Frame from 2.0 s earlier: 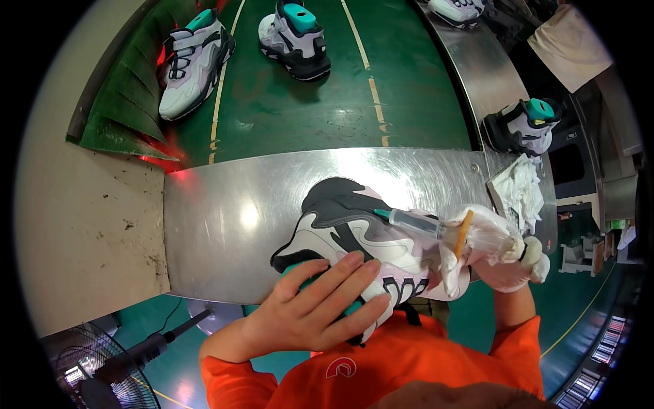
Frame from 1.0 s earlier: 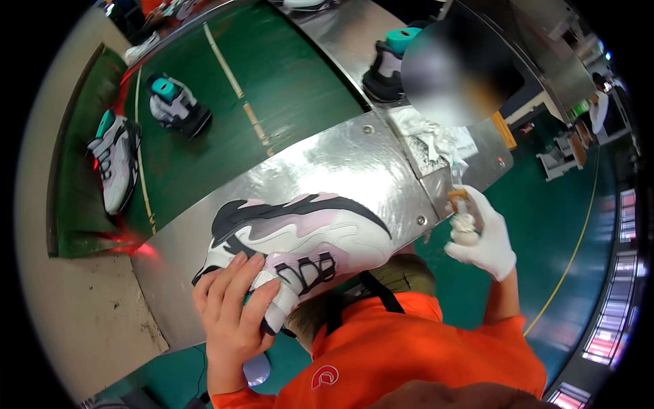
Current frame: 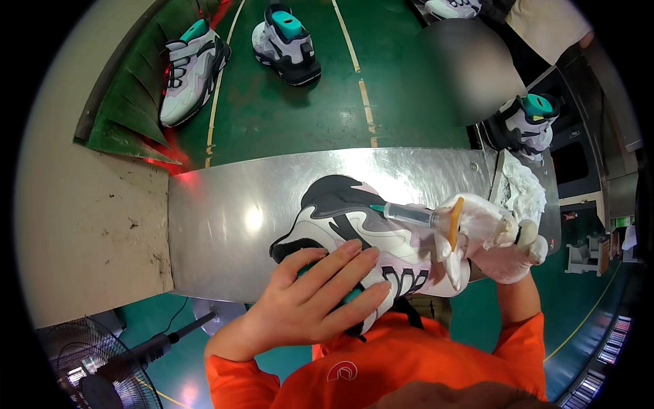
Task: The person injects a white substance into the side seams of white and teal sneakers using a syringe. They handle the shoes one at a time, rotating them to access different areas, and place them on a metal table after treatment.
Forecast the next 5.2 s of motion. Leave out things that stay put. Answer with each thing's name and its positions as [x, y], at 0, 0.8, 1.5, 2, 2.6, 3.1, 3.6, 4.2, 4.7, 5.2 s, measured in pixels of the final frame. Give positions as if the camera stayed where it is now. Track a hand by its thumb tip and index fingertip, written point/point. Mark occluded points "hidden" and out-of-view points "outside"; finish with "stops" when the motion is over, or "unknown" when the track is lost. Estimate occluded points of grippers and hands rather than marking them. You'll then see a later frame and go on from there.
syringe with green tip: [434, 219] [458, 227] [490, 244] [501, 255] [503, 271] [499, 280] [507, 288] [495, 292] [460, 273] [441, 278]
white and teal sneaker: [363, 243] [373, 245] [379, 245] [387, 245] [368, 253] [375, 250] [379, 248] [385, 244] [399, 215] [432, 216]
left hand: [354, 292]/[376, 284] [348, 293]/[373, 284] [349, 286]/[369, 279] [350, 287]/[373, 264] [357, 316]/[361, 291] [374, 314]/[369, 297] [374, 309]/[376, 295] [376, 308]/[381, 282] [375, 258]/[381, 198] [460, 206]/[446, 171]
right hand: [533, 245]/[439, 202] [536, 234]/[463, 204] [559, 282]/[495, 226] [556, 291]/[502, 242] [545, 309]/[496, 269] [532, 324]/[488, 274] [539, 332]/[491, 280] [495, 362]/[493, 283] [451, 347]/[457, 275] [432, 343]/[436, 284]

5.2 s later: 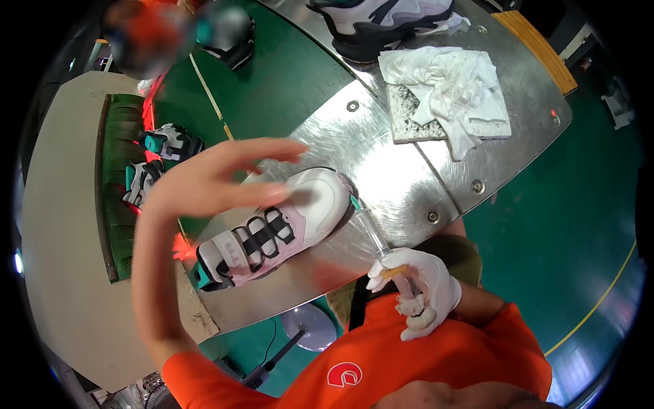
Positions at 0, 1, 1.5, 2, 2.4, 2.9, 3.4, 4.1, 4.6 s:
syringe with green tip: [385, 256] [189, 259] [325, 160] [296, 219] [288, 220] [361, 188] [475, 139] [444, 150] [455, 135]
white and teal sneaker: [274, 227] [214, 262] [262, 247] [244, 255] [244, 259] [203, 256] [164, 203] [152, 197] [152, 197]
white and teal sneaker: [172, 143] [172, 143] [172, 143] [172, 143] [172, 143] [172, 143] [172, 143] [184, 155] [227, 165]
left hand: [283, 204]/[299, 154] [146, 254]/[152, 218] [239, 294]/[232, 287] [232, 252]/[223, 232] [236, 254]/[226, 234] [192, 249]/[191, 240] [165, 191]/[157, 204] [163, 126]/[156, 141] [237, 219]/[228, 210]
right hand: [401, 333]/[378, 267] [245, 320]/[196, 245] [327, 251]/[343, 120] [311, 276]/[281, 234] [299, 274]/[272, 237] [363, 236]/[349, 170] [455, 181]/[482, 125] [427, 200]/[451, 129] [429, 193]/[450, 119]

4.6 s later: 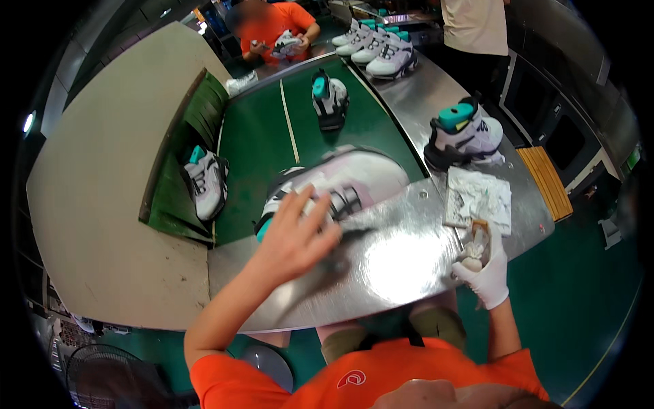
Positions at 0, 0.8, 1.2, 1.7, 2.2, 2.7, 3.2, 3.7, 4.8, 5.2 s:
syringe with green tip: [478, 230] [483, 233] [492, 256] [501, 266] [492, 254] [406, 243] [398, 245] [389, 243] [422, 242] [443, 246]
white and teal sneaker: [337, 194] [368, 274] stops
left hand: [322, 236]/[329, 224] [347, 311]/[362, 306] [344, 309]/[352, 305] [338, 304]/[349, 298] [343, 306]/[352, 301] [349, 311]/[361, 305] [349, 310]/[359, 303] [347, 308]/[361, 303] [347, 304]/[358, 294] [344, 300]/[355, 290]
right hand: [454, 264]/[477, 220] [486, 281]/[487, 222] [497, 303]/[497, 247] [530, 302]/[513, 272] [498, 305]/[498, 250] [473, 267]/[407, 236] [460, 254]/[407, 229] [451, 248]/[399, 228] [486, 249]/[430, 232] [509, 263]/[448, 233]

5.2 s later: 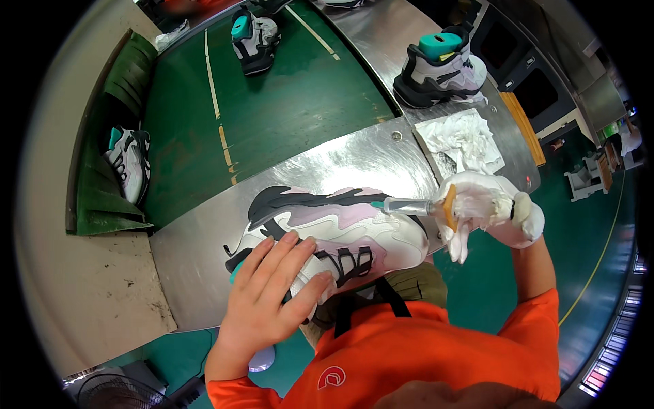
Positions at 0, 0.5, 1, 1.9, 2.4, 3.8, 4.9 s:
syringe with green tip: [434, 208] [451, 214] [462, 223] [466, 246] [471, 249] [428, 255] [391, 256]
white and teal sneaker: [329, 240] [336, 239] [337, 238] [344, 253] [346, 249] [339, 211] [283, 266]
left hand: [311, 286]/[323, 275] [295, 286]/[317, 268] [315, 291]/[315, 274] [340, 313]/[343, 306] [336, 308]/[348, 301] [313, 257]/[292, 208] [246, 224]/[253, 144]
right hand: [527, 236]/[436, 188] [528, 244]/[448, 196] [527, 243]/[455, 214] [523, 273]/[460, 246] [526, 284]/[457, 246] [436, 334]/[430, 257] [461, 359]/[393, 260]

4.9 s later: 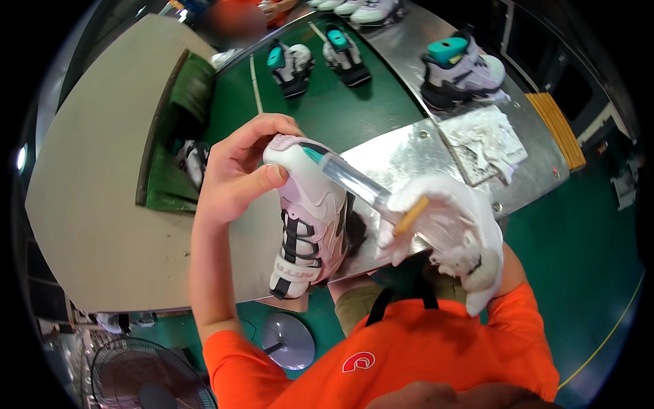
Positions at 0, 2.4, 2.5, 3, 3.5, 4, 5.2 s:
syringe with green tip: [386, 202] [399, 186] [399, 186] [399, 187] [408, 187] [486, 177] [494, 165]
white and teal sneaker: [312, 215] [334, 212] [333, 213] [336, 213] [339, 214] [219, 157] [216, 148]
white and teal sneaker: [290, 67] [290, 67] [290, 67] [290, 67] [290, 67] [290, 67] [306, 187]
left hand: [286, 177]/[295, 133] [335, 207]/[324, 195] [336, 208]/[325, 194] [337, 207]/[326, 194] [337, 206]/[326, 194] [225, 146]/[209, 151] [301, 225]/[294, 215]
right hand: [462, 318]/[387, 204] [378, 243]/[380, 194] [378, 242]/[380, 195] [379, 239]/[382, 197] [385, 239]/[390, 195] [465, 206]/[498, 166] [474, 206]/[495, 158]

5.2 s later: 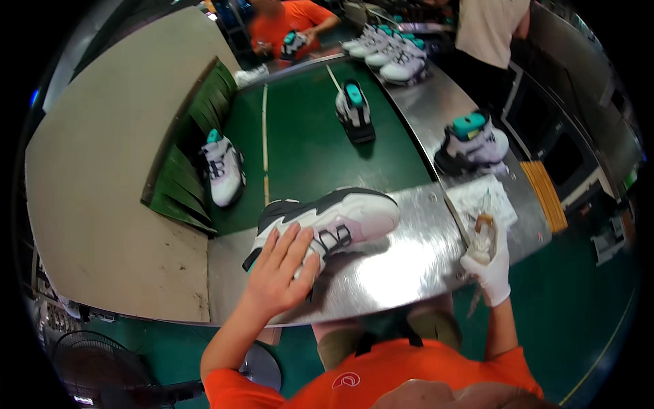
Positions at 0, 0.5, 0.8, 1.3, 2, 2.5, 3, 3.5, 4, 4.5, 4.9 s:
syringe with green tip: [483, 223] [458, 268] [433, 265] [446, 265] [455, 270] [457, 280] [458, 283] [450, 294] [435, 285] [418, 279] [417, 281]
white and teal sneaker: [325, 227] [349, 279] [345, 281] [346, 280] [347, 279] [351, 278] [348, 276] [355, 273] [363, 254] [359, 236] [379, 228]
left hand: [314, 262]/[313, 251] [334, 316]/[338, 314] [333, 318]/[337, 314] [333, 317]/[339, 312] [343, 322]/[350, 310] [341, 322]/[348, 311] [341, 319]/[350, 311] [344, 316]/[351, 306] [337, 292]/[343, 266] [332, 265]/[332, 221] [365, 238]/[379, 205]
right hand: [463, 257]/[484, 216] [523, 302]/[458, 264] [513, 285]/[434, 259] [513, 278]/[444, 261] [514, 296]/[452, 268] [513, 316]/[455, 280] [510, 320]/[454, 285] [472, 362]/[447, 290] [443, 356]/[432, 284] [417, 338]/[413, 278] [419, 339]/[411, 281]

